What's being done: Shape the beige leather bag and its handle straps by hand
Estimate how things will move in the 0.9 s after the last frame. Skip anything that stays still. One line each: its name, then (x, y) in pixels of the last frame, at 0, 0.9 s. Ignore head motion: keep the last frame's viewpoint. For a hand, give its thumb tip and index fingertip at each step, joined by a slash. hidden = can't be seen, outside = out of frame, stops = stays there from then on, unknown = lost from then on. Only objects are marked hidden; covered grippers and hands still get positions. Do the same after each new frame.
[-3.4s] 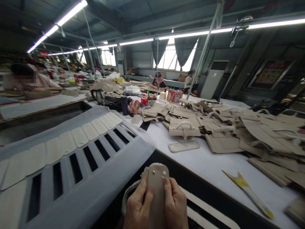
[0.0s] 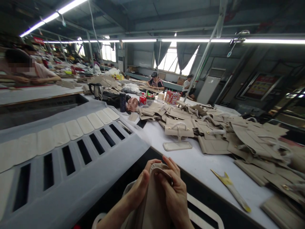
left hand: (144, 170)/(158, 162) (159, 176)/(159, 166)
right hand: (161, 174)/(157, 175) (160, 175)/(160, 167)

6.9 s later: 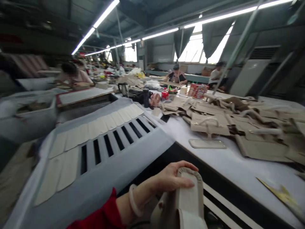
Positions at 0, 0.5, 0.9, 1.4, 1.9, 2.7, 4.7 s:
beige leather bag: (185, 202) (181, 201) (185, 199) (182, 193) (184, 196) (177, 192) (173, 182)
left hand: (197, 188)/(197, 172) (171, 158)/(188, 162) (180, 165)/(189, 164) (187, 176)/(187, 164) (187, 175)/(185, 165) (175, 182)/(165, 164) (171, 169)/(172, 165)

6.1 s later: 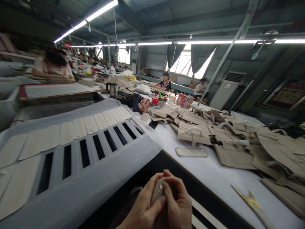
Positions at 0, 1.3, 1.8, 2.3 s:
beige leather bag: (159, 200) hidden hidden (125, 220)

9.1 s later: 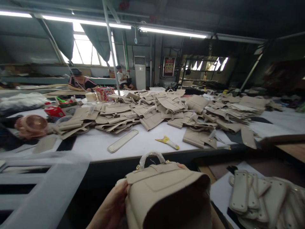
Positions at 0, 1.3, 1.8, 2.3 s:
beige leather bag: (167, 197) (145, 191) (141, 191) (142, 188)
left hand: (132, 178)/(138, 177) (120, 175)/(119, 182) unknown

